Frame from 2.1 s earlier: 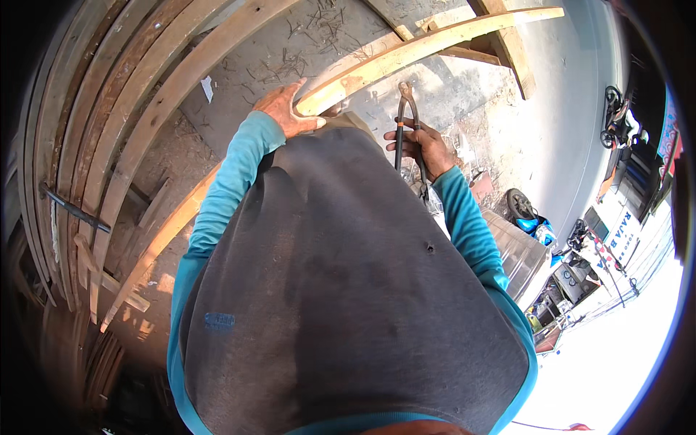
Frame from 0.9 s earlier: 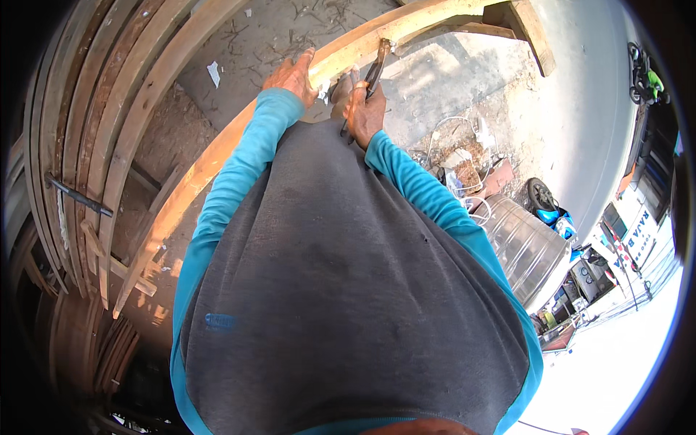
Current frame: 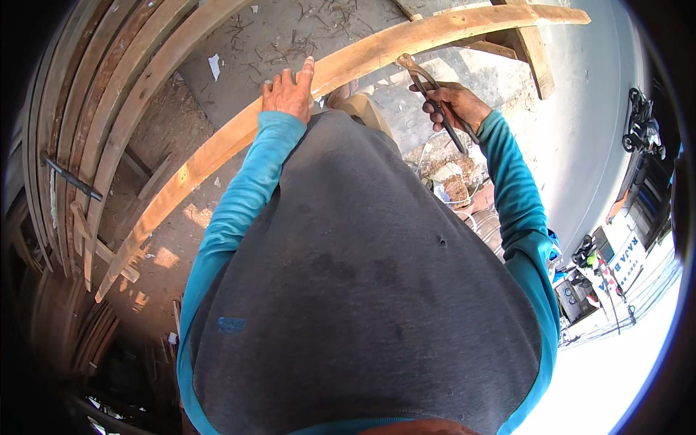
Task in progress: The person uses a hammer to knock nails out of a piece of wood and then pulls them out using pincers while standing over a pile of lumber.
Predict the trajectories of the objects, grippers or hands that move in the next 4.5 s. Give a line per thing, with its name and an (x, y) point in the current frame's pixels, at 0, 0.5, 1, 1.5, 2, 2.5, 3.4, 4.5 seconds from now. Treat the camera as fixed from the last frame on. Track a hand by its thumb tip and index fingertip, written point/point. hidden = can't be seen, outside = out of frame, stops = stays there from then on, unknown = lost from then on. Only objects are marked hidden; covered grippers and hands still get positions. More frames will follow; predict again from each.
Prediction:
long pale wooden beam: (320, 77) (321, 66) (291, 60) (292, 56) (299, 62) (313, 66) (316, 66) (331, 36)
black-handled metal pincers: (432, 98) (369, 85) (399, 118) (459, 62) (450, 67) (474, 68) (445, 66) (476, 61)
left hand: (303, 99)/(310, 60) (303, 89)/(307, 50) (276, 93)/(279, 58) (274, 87)/(271, 57) (278, 95)/(277, 59) (284, 101)/(287, 59) (285, 101)/(285, 56) (324, 60)/(326, 20)
right hand: (430, 93)/(416, 94) (357, 91)/(354, 88) (394, 129)/(389, 112) (462, 73)/(450, 58) (458, 80)/(444, 71) (484, 72)/(469, 63) (438, 60)/(431, 70) (480, 63)/(468, 51)

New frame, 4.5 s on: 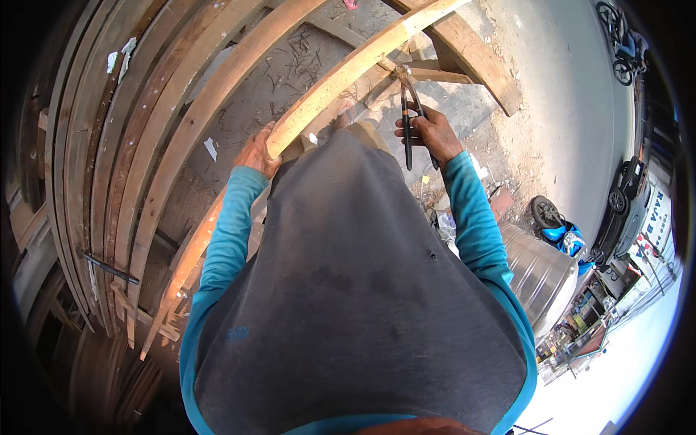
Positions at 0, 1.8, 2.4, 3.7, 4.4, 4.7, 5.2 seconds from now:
long pale wooden beam: (281, 135) (289, 138) (289, 142) (286, 130) (314, 100) (301, 112) (304, 112)
black-handled metal pincers: (413, 117) (441, 83) (436, 86) (424, 67) (440, 66) (460, 61) (470, 48)
left hand: (281, 159)/(272, 122) (280, 172)/(269, 132) (277, 173)/(267, 135) (290, 148)/(268, 115) (308, 127)/(305, 86) (287, 143)/(284, 101) (285, 149)/(284, 106)
right hand: (415, 121)/(406, 108) (447, 79)/(437, 75) (432, 82)/(426, 91) (419, 76)/(416, 80) (442, 74)/(433, 71) (465, 67)/(453, 60) (481, 42)/(459, 46)

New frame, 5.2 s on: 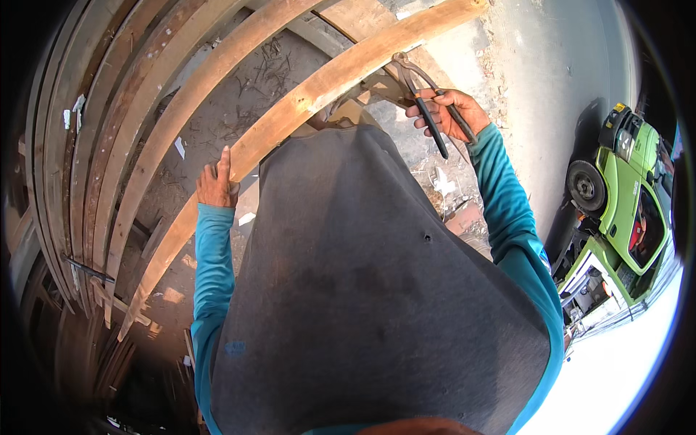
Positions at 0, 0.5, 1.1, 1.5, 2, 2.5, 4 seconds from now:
long pale wooden beam: (247, 151) (243, 156) (247, 142) (231, 163) (230, 169) (223, 166) (224, 165)
black-handled metal pincers: (427, 101) (412, 104) (409, 109) (420, 106) (434, 94) (380, 91) (372, 104)
left hand: (229, 185)/(225, 148) (228, 186)/(222, 149) (228, 189)/(219, 147) (210, 206)/(199, 171) (211, 205)/(202, 173) (208, 204)/(199, 165) (212, 201)/(203, 162)
right hand: (442, 96)/(415, 96) (413, 99)/(401, 109) (411, 114)/(403, 101) (426, 109)/(411, 97) (435, 89)/(417, 91) (369, 90)/(365, 96) (359, 108)/(360, 110)

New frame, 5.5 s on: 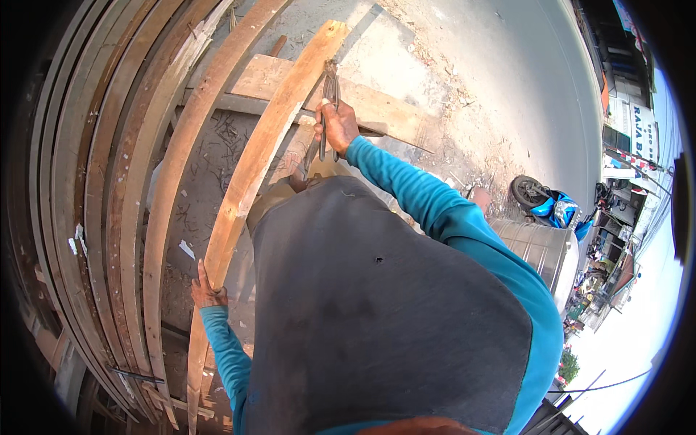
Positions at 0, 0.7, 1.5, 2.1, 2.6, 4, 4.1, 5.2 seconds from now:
long pale wooden beam: (222, 245) (204, 244) (206, 254) (206, 254) (208, 256) (207, 259) stops
black-handled metal pincers: (329, 107) (333, 191) (352, 74) (315, 92) (306, 100) (314, 129) (322, 119) (303, 140)
left hand: (219, 291)/(197, 261) (208, 276)/(189, 258) (214, 283)/(198, 269) stops
right hand: (322, 104)/(317, 110) (335, 197)/(327, 186) (365, 72)/(346, 65) (310, 94)/(303, 101) (302, 113)/(295, 115) (318, 132)/(306, 130) (326, 122)/(313, 119) (302, 139)/(295, 141)

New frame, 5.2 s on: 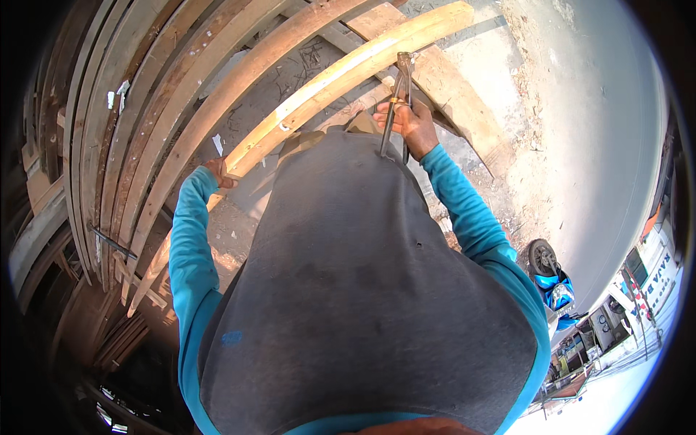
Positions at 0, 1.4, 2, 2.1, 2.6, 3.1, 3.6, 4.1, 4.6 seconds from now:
black-handled metal pincers: (399, 102) (465, 66) (449, 88) (451, 86) (437, 90) (420, 97) (407, 122) (430, 92) (438, 87)
right hand: (400, 101)/(391, 99) (467, 71)/(471, 74) (450, 72)/(426, 78) (451, 73)/(427, 80) (440, 76)/(420, 82) (414, 82)/(403, 92) (408, 130)/(399, 124) (444, 104)/(423, 92) (456, 93)/(430, 91)

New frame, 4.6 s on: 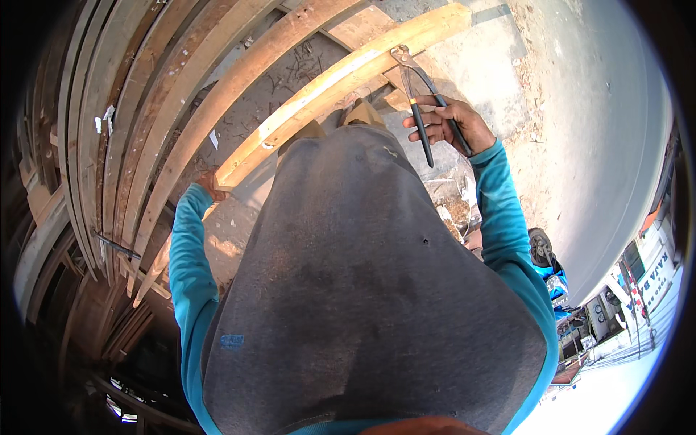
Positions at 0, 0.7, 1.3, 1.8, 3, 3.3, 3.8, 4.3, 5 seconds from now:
long pale wooden beam: (233, 171) (234, 175) (232, 170) (242, 162) stops
black-handled metal pincers: (423, 100) (418, 103) (381, 109) (341, 157) (409, 111) (445, 129) (414, 122) (314, 166) (290, 194)
left hand: (228, 191)/(224, 174) (227, 196)/(213, 172) (229, 192)/(216, 174) (240, 185)/(227, 156) (243, 185)/(229, 152) (244, 187)/(228, 159) (243, 180)/(225, 155) (244, 179)/(231, 154) (246, 180)/(233, 158)
right hand: (441, 109)/(415, 103) (417, 104)/(412, 124) (376, 107)/(366, 117) (339, 162)/(336, 153) (386, 130)/(396, 108) (416, 128)/(425, 121) (394, 133)/(397, 124) (316, 187)/(315, 159) (295, 214)/(291, 190)

